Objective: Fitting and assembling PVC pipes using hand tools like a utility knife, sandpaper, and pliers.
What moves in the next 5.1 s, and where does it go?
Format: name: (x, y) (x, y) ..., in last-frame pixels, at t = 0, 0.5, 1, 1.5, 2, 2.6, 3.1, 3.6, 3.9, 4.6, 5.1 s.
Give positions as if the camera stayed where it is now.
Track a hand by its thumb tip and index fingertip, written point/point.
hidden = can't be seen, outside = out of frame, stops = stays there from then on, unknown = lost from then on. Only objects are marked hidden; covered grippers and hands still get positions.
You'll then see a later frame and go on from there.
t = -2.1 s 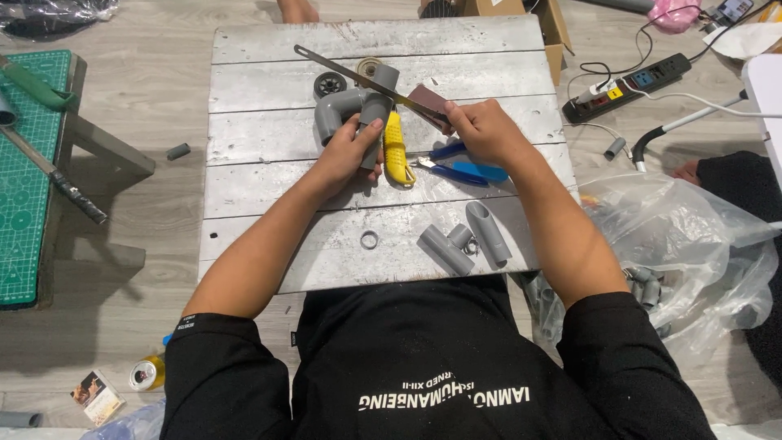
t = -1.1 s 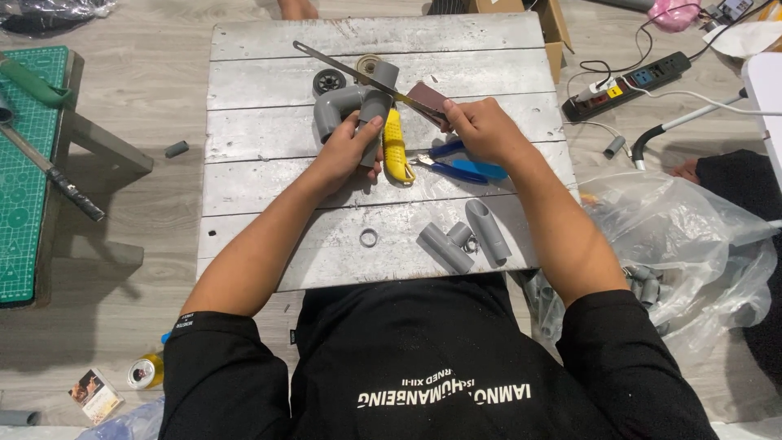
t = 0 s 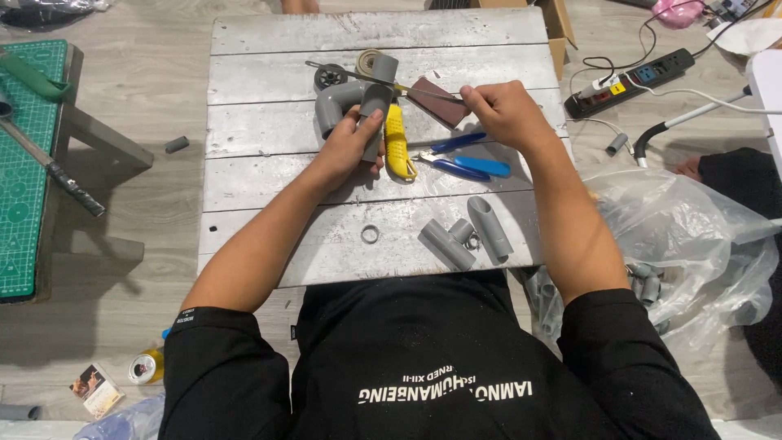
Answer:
hacksaw blade with taped handle: (393, 84) (398, 83) (408, 89) (373, 140) (400, 106) (418, 115) (483, 27) (384, 86) (383, 88) (445, 69) (501, 53)
gray PVC pipe with coupling sleeve: (379, 88) (370, 83) (362, 75) (411, 113) (356, 90) (391, 101) (383, 93) (387, 96) (388, 99) (419, 131) (429, 129)
short gray PVC pipe piece: (369, 139) (365, 135) (355, 122) (387, 151) (351, 139) (369, 141) (363, 134) (367, 137) (368, 139) (379, 145) (383, 155)
left hand: (378, 112)/(381, 115) (372, 108)/(378, 112) (381, 116)/(373, 102) (406, 144)/(393, 119) (393, 141)/(381, 119) (399, 144)/(380, 105) (386, 130)/(369, 101) (393, 135)/(373, 105) (395, 135)/(374, 104) (401, 152)/(398, 113) (401, 160)/(404, 127)
right hand: (465, 91)/(464, 114) (467, 89)/(469, 114) (473, 85)/(478, 120) (461, 103)/(460, 123) (469, 98)/(465, 118) (486, 95)/(480, 113) (513, 65)/(498, 93) (455, 100)/(462, 116) (450, 103)/(457, 115) (424, 132)/(441, 114) (436, 129)/(432, 107)

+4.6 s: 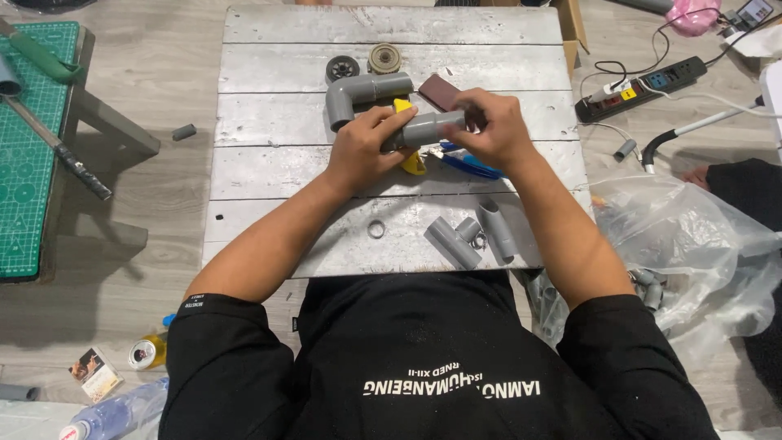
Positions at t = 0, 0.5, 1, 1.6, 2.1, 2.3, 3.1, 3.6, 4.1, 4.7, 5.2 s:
hacksaw blade with taped handle: (462, 66) (520, 52) (517, 25) (368, 113) (363, 113) (366, 107) (481, 35) (469, 35) (430, 55) (372, 78) (384, 166)
gray PVC pipe with coupling sleeve: (433, 127) (443, 125) (453, 102) (413, 126) (407, 133) (409, 135) (427, 142) (433, 138) (393, 66) (421, 102) (434, 120)
short gray PVC pipe piece: (391, 139) (395, 150) (385, 118) (384, 110) (381, 117) (385, 121) hidden hidden (372, 119) (385, 136) (393, 146)
left hand: (413, 148)/(412, 108) (413, 156)/(417, 123) (377, 106)/(403, 95) (400, 124)/(391, 97) (408, 137)/(398, 106) (407, 140)/(399, 110) (442, 169)/(433, 138) (442, 175)/(433, 136) (395, 125)/(391, 92) (412, 131)/(398, 93) (412, 150)/(402, 104)
right hand: (438, 128)/(455, 111) (450, 125)/(447, 104) (472, 100)/(475, 72) (428, 154)/(424, 110) (418, 155)/(426, 124) (416, 157)/(426, 124) (457, 117)/(460, 100) (476, 89)/(473, 96) (465, 101)/(457, 106) (449, 112)/(454, 119) (440, 127)/(457, 123)

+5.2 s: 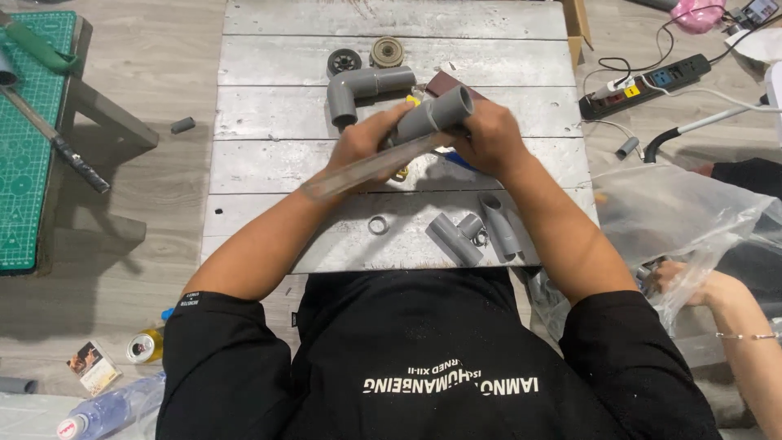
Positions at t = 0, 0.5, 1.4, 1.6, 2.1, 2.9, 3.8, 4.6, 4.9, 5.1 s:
hacksaw blade with taped handle: (385, 160) (401, 178) (418, 202) (437, 172) (439, 168) (392, 189) (389, 192) (421, 171) (415, 182) (415, 192)
gray PVC pipe with coupling sleeve: (436, 114) (441, 117) (440, 140) (433, 140) (437, 137) (436, 127) (433, 124) (437, 130) (438, 135) (441, 138)
short gray PVC pipe piece: (393, 139) (399, 144) (401, 158) (396, 164) (398, 161) (399, 151) (395, 151) (399, 156) stops
left hand: (414, 144)/(404, 96) (415, 146)/(409, 103) (413, 168)/(423, 123) (416, 168)/(417, 127) (418, 166)/(419, 122) (411, 151)/(417, 111) (410, 159)/(416, 113) (415, 156)/(418, 115) (412, 165)/(418, 122) (414, 165)/(421, 124)
right hand: (442, 120)/(459, 116) (454, 111)/(470, 123) (460, 99)/(470, 121) (472, 83)/(482, 108) (479, 75)/(486, 110) (452, 98)/(460, 124) (446, 103)/(459, 128) (472, 89)/(481, 126) (460, 102)/(474, 131) (454, 109)/(471, 135)

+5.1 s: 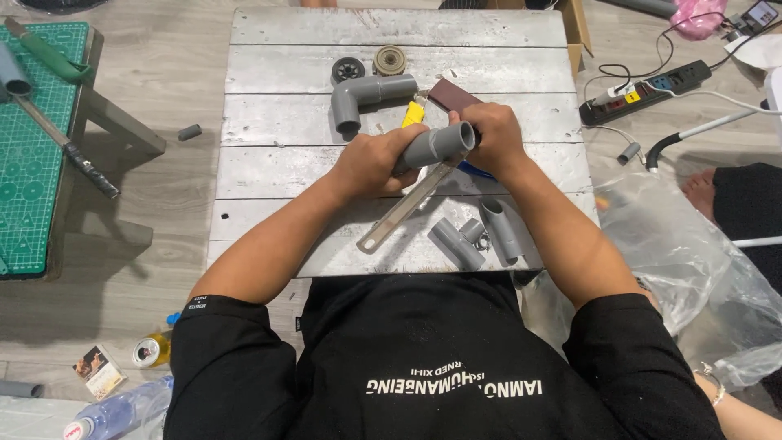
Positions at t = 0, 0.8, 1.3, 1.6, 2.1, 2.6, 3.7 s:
hacksaw blade with taped handle: (417, 196) (460, 46) (372, 63) (387, 60) (391, 88) (397, 108) (408, 93)
gray PVC pipe with coupling sleeve: (442, 143) (396, 88) (381, 75) (361, 64) (365, 71) (386, 84) (386, 77)
short gray PVC pipe piece: (404, 163) (382, 135) (372, 121) (357, 112) (364, 121) (370, 133) (373, 127)
left hand: (416, 170)/(423, 129) (405, 139)/(397, 96) (390, 113)/(383, 87) (380, 106)/(368, 75) (386, 118)/(374, 82) (396, 138)/(386, 90) (395, 126)/(379, 79)
right hand: (455, 115)/(472, 140) (464, 97)/(476, 88) (463, 101)/(457, 93) (459, 98)/(459, 87) (458, 102)/(461, 97) (469, 95)/(474, 94) (474, 93)/(477, 92)

